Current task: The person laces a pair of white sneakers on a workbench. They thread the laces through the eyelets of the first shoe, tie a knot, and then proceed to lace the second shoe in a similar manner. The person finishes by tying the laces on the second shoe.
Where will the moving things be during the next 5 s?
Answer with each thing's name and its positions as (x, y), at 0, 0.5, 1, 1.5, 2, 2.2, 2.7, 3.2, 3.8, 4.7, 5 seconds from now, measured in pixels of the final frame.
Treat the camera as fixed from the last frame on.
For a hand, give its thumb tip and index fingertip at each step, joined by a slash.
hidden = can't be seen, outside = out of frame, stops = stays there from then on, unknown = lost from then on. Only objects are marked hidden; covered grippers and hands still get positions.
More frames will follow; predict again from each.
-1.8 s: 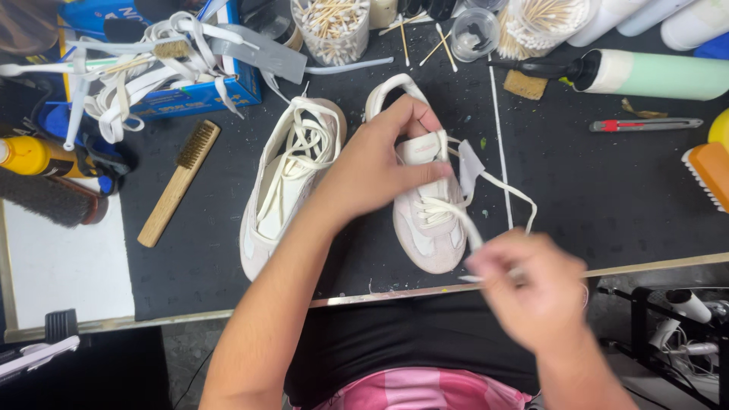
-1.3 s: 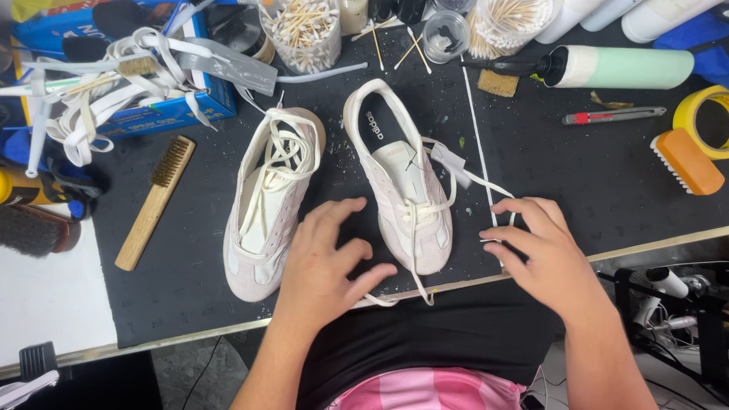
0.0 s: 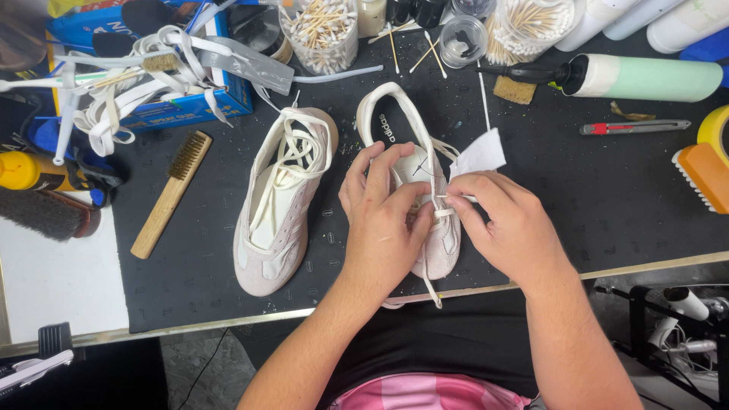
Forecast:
white flat shoelace: (443, 210) (435, 209) (423, 206) (338, 207) (325, 212) (336, 213) (426, 211) (424, 210) (425, 213) (428, 220) (428, 220)
left hand: (428, 216)/(427, 194) (428, 212)/(428, 191) (395, 200)/(391, 194) (31, 232)/(57, 246) outside (63, 201)/(47, 192) (418, 207)/(416, 189) (417, 185)/(409, 170) (418, 156)/(405, 147) (438, 140)/(424, 145) (435, 156)/(419, 159)
right hand: (452, 200)/(456, 186) (442, 203)/(436, 188) (451, 196)/(433, 177) (452, 192)/(433, 178) (451, 189)/(434, 177) (448, 197)/(440, 193) (446, 196)/(455, 194) (442, 204)/(448, 202) (439, 202)/(445, 198) (434, 229)/(456, 194) (418, 246)/(445, 223)

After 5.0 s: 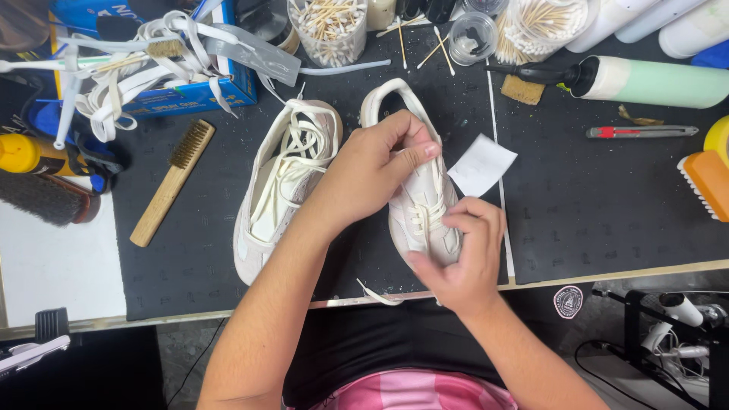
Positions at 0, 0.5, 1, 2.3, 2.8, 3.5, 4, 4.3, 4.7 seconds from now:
white flat shoelace: (426, 216) (432, 208) (426, 200) (457, 202) (471, 199) (450, 208) (448, 208) (441, 211) (436, 212)
left hand: (437, 150)/(422, 154) (385, 238)/(367, 224) (179, 235)/(186, 225) (397, 293)/(395, 282) (452, 198)/(445, 166) (429, 180)/(434, 135) (422, 204)/(456, 129) (424, 201)/(459, 130) (431, 176)/(453, 118)
right hand: (418, 240)/(446, 218) (480, 233)/(483, 220) (634, 159)/(654, 155) (474, 267)/(490, 235) (479, 225)/(482, 217) (456, 201)/(457, 192) (455, 199)/(457, 196) (440, 204)/(445, 196) (442, 211)/(423, 200)

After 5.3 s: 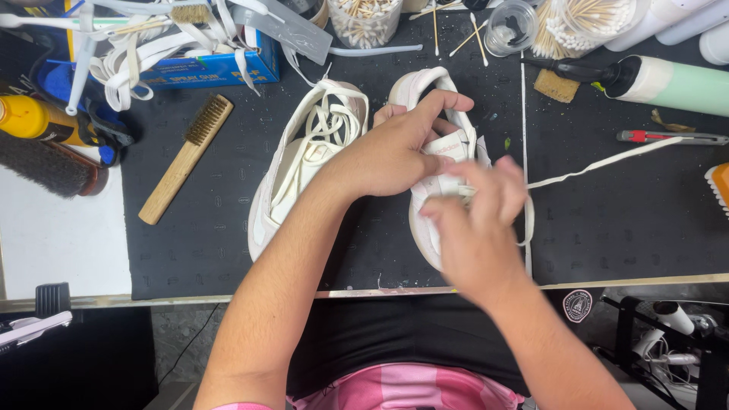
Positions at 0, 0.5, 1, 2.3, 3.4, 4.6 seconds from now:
white Adidas sneaker with paper tag: (437, 177) (450, 170) (435, 166) (433, 171) (446, 155) (451, 167)
white flat shoelace: (456, 191) (452, 201) (426, 182) (436, 197) (429, 174) (463, 202)
left hand: (451, 165)/(473, 105) (425, 221)/(416, 223) (275, 205)/(270, 204) (421, 200)/(419, 180) (141, 185)/(186, 167) (461, 182)/(463, 179)
right hand: (430, 215)/(426, 213) outside (463, 185)/(452, 161) (452, 199)/(453, 184) (477, 168)/(474, 168) (502, 174)/(489, 167)

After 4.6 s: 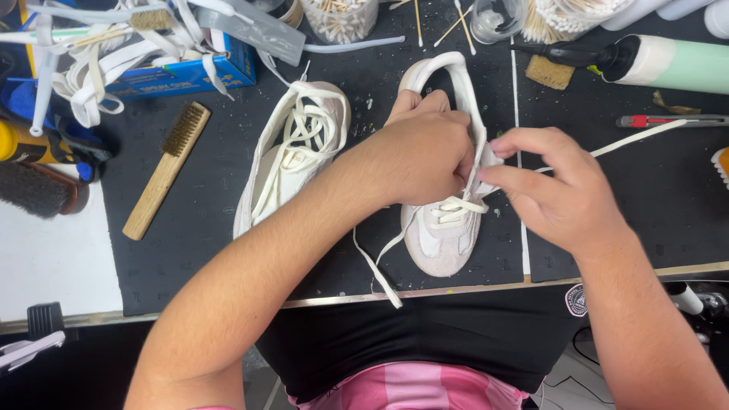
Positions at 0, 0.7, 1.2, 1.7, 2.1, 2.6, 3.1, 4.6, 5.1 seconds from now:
left hand: (454, 185)/(456, 182) (452, 202)/(448, 194) (461, 188)/(452, 181) (466, 175)/(451, 176) (466, 186)/(447, 173) (452, 191)/(450, 184) (455, 190)/(448, 182) (446, 192)/(422, 176) (422, 206)/(402, 207)
right hand: (495, 175)/(481, 169) (492, 187)/(479, 183) (474, 184)/(476, 175) (470, 198)/(479, 196) (457, 200)/(472, 198) (470, 199)/(477, 199) (465, 200)/(479, 201) (484, 204)/(491, 195) (450, 155)/(445, 132)

